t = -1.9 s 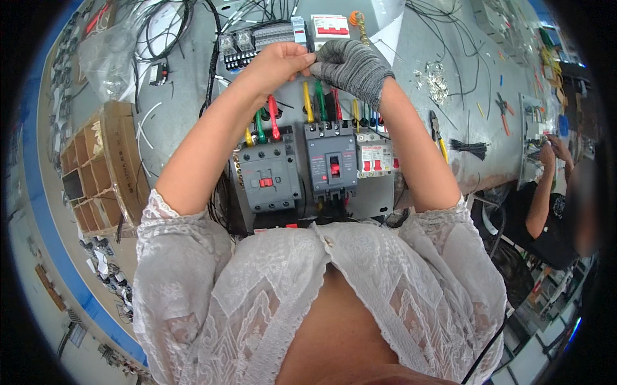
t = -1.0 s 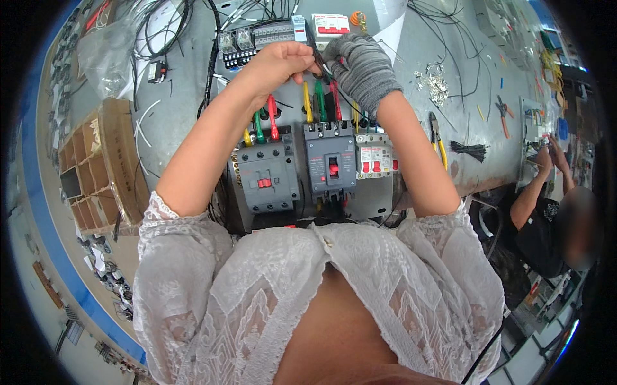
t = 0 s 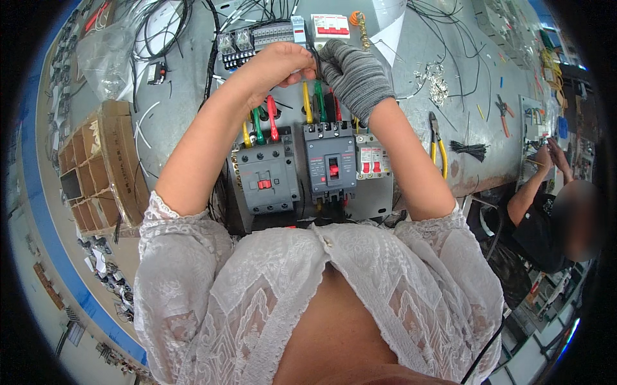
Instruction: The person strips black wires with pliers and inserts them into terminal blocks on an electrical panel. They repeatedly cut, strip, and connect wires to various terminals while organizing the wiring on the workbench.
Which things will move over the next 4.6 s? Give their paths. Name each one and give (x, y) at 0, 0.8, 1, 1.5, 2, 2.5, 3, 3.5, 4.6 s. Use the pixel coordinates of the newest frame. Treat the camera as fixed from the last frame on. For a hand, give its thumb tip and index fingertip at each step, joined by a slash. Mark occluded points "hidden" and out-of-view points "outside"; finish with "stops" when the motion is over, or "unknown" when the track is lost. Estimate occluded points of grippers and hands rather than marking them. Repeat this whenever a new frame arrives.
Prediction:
bundle of black wires: (318, 65) (322, 69) (322, 70) (316, 62) (318, 66) (329, 78) (320, 66) stops
right hand: (321, 65)/(326, 56) (321, 59)/(319, 62) (319, 65)/(321, 66) (317, 73)/(323, 67) (318, 75)/(323, 70) (354, 95)/(361, 87) (324, 63)/(326, 56) (325, 65)/(327, 58) (324, 66)/(329, 61)

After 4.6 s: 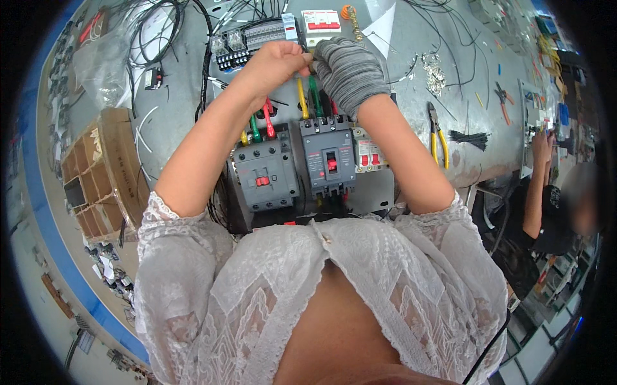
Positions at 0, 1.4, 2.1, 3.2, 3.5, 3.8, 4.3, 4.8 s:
bundle of black wires: (311, 62) (305, 58) (320, 66) (342, 59) (335, 57) (336, 56) (339, 39) (338, 46)
left hand: (311, 57)/(307, 68) (287, 57)/(288, 62) (307, 68)/(318, 56) (312, 58)/(317, 51) (316, 60)/(318, 54) (319, 59)/(320, 52) (316, 51)/(319, 44) (318, 50)/(323, 46)
right hand: (317, 61)/(322, 56) (315, 69)/(312, 53) (334, 52)/(324, 46) (378, 38)/(371, 43) (365, 44)/(360, 47) (355, 49)/(352, 48) (330, 49)/(329, 44) (334, 50)/(335, 47)

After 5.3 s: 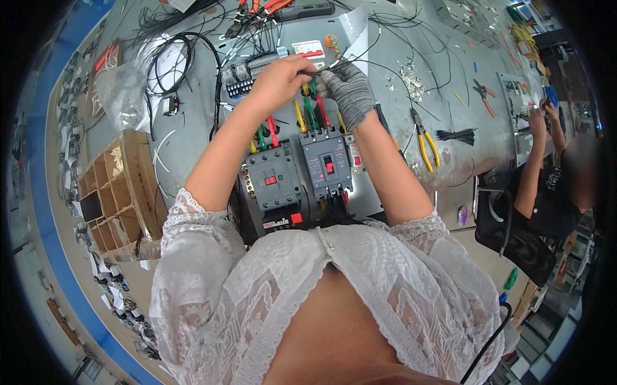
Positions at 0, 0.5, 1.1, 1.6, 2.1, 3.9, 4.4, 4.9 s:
bundle of black wires: (318, 71) (309, 77) (309, 45) (294, 44) (284, 36) (303, 47) (323, 43) (320, 53)
left hand: (309, 78)/(314, 67) (283, 71)/(287, 64) (277, 45)/(287, 43) (280, 38)/(282, 20) (263, 41)/(261, 28) (275, 44)/(280, 31) (298, 49)/(300, 42) (303, 56)/(307, 49)
right hand: (324, 73)/(324, 69) (323, 82)/(324, 78) (323, 46)/(323, 41) (297, 41)/(285, 24) (291, 40)/(291, 35) (287, 52)/(290, 44) (358, 46)/(360, 42) (340, 50)/(333, 42)

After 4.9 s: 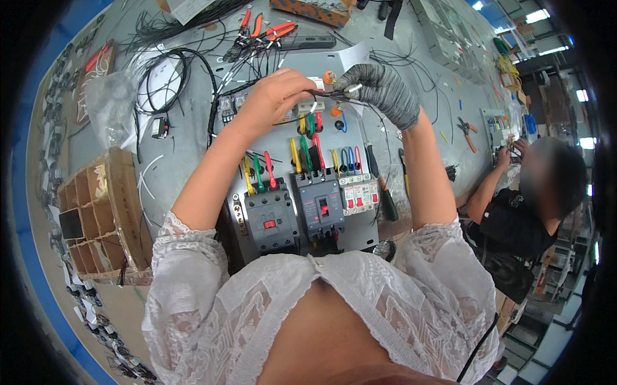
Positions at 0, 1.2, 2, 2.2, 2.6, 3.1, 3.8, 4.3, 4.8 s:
right hand: (348, 94)/(341, 85) (338, 92)/(331, 90) (331, 94)/(325, 92) (337, 92)/(325, 86) (333, 95)/(324, 94) (331, 90)/(334, 81) (323, 102)/(322, 101) (331, 105)/(314, 94) (326, 100)/(312, 95)

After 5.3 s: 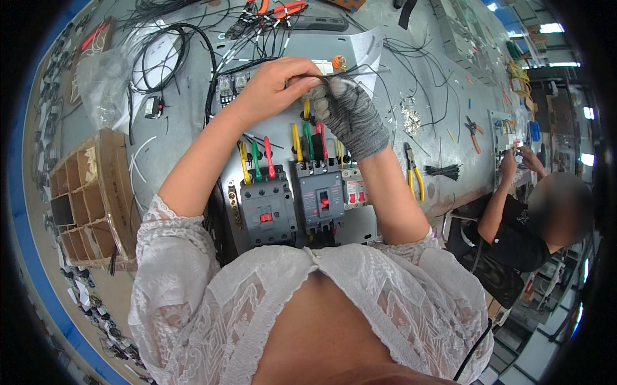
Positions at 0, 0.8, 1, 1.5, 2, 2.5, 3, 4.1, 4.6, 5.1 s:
bundle of black wires: (327, 77) (320, 68) (317, 41) (309, 48) (312, 48) (318, 50) (336, 49) (335, 53) (333, 60) (333, 58)
left hand: (314, 83)/(316, 77) (289, 62)/(288, 56) (288, 57)/(285, 52) (275, 58)/(279, 38) (284, 58)/(282, 43) (284, 57)/(285, 42) (319, 57)/(321, 51) (320, 60)/(317, 59) (319, 67)/(317, 62) (321, 71)/(322, 63)
right hand: (336, 79)/(323, 79) (349, 86)/(341, 78) (353, 72)/(331, 59) (285, 58)/(288, 50) (302, 55)/(304, 51) (310, 54)/(314, 48) (358, 50)/(348, 49) (351, 52)/(326, 46) (339, 63)/(338, 53) (345, 53)/(345, 43)

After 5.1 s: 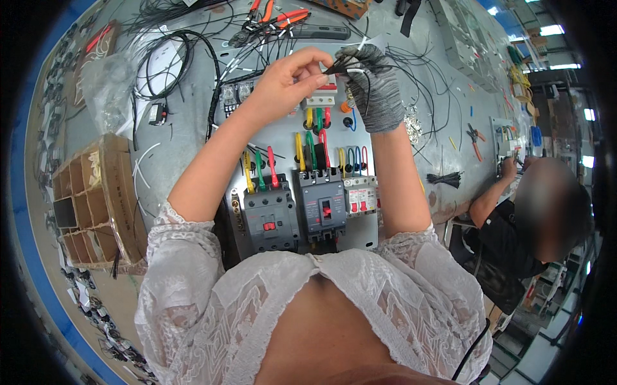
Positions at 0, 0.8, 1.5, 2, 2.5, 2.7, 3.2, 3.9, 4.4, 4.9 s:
bundle of black wires: (336, 68) (332, 67) (331, 67) (329, 76) (329, 97) (334, 98) stops
left hand: (325, 81)/(325, 74) (319, 74)/(319, 68) (320, 74)/(319, 69) (319, 82)/(321, 78) (315, 99)/(322, 94) (314, 99)/(321, 95) (316, 102)/(321, 97) (312, 101)/(319, 97) stops
right hand: (348, 64)/(348, 53) (332, 73)/(329, 73) (350, 67)/(340, 58) (331, 82)/(331, 75) (331, 103)/(330, 99) (344, 107)/(343, 107) (377, 100)/(373, 95) (375, 107)/(367, 106) (383, 96)/(385, 97) (377, 61)/(370, 60)

